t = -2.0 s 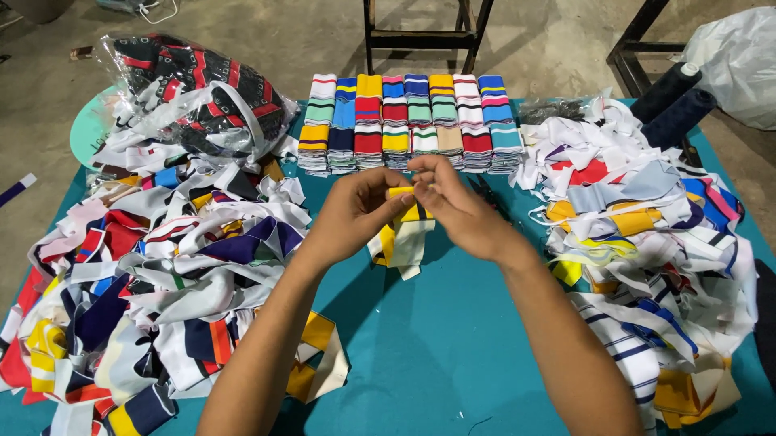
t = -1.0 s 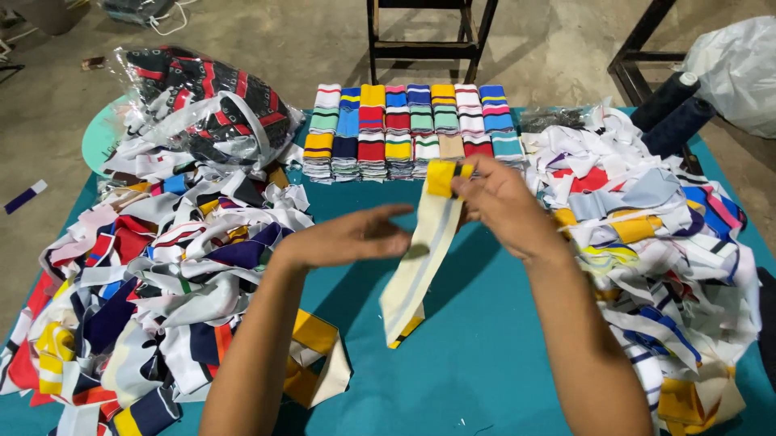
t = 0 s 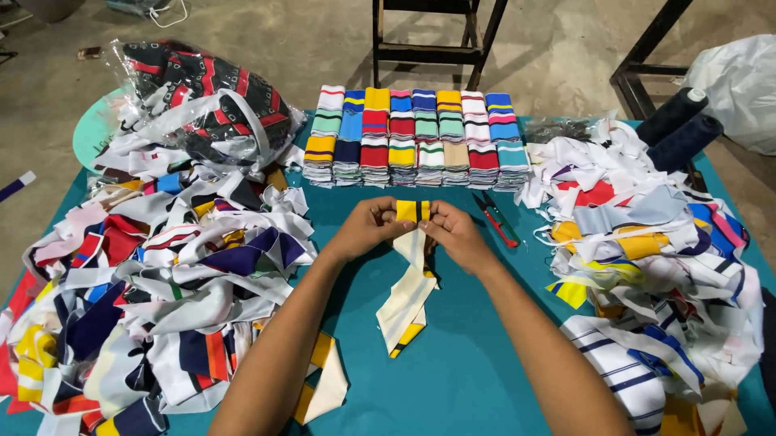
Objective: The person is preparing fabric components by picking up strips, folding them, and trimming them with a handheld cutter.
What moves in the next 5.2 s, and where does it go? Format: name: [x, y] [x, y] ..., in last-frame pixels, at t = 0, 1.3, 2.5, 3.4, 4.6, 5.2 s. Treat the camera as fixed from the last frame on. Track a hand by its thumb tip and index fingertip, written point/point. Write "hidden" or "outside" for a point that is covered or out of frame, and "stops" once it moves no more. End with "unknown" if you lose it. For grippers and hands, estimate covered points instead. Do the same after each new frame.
left hand: [413, 226]/[411, 219] [411, 218]/[415, 203] [401, 213]/[415, 210] [408, 215]/[413, 196] [411, 213]/[413, 196] [409, 208]/[409, 209]

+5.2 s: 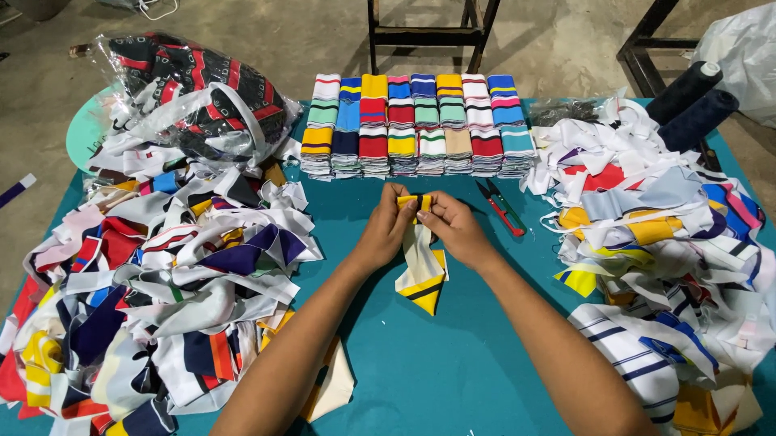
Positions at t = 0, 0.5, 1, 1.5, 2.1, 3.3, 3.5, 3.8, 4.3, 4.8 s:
yellow and cream fabric strip with dark stripe: [420, 248] [420, 239] [419, 242] [419, 240] [418, 241] [420, 231] [426, 221] [463, 192] [414, 233] [414, 228]
left hand: [411, 200]/[410, 201] [419, 210]/[419, 199] [418, 211]/[420, 203] [412, 199]/[414, 205] [411, 202]/[411, 202] [418, 207]/[420, 192] [430, 212]/[425, 188] [432, 245]/[437, 246] [420, 187]/[419, 189] [415, 184]/[417, 188]
right hand: [418, 209]/[411, 206] [423, 211]/[417, 200] [435, 202]/[425, 191] [422, 208]/[415, 202] [421, 211]/[411, 210] [424, 208]/[416, 201] [433, 196]/[429, 187] [489, 156]/[488, 148] [411, 203]/[403, 199] [427, 199]/[430, 183]

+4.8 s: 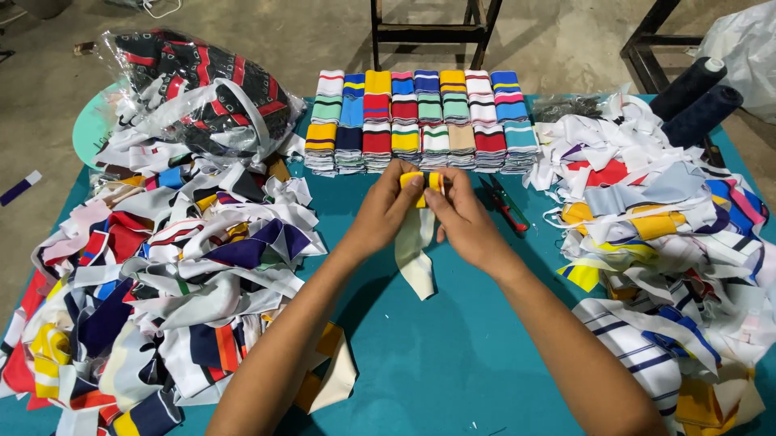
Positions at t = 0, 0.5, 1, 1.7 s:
left hand: [418, 178]/[420, 182] [426, 193]/[428, 186] [407, 201]/[413, 193] [420, 200]/[416, 181]
right hand: [430, 192]/[433, 177] [433, 199]/[424, 193] stops

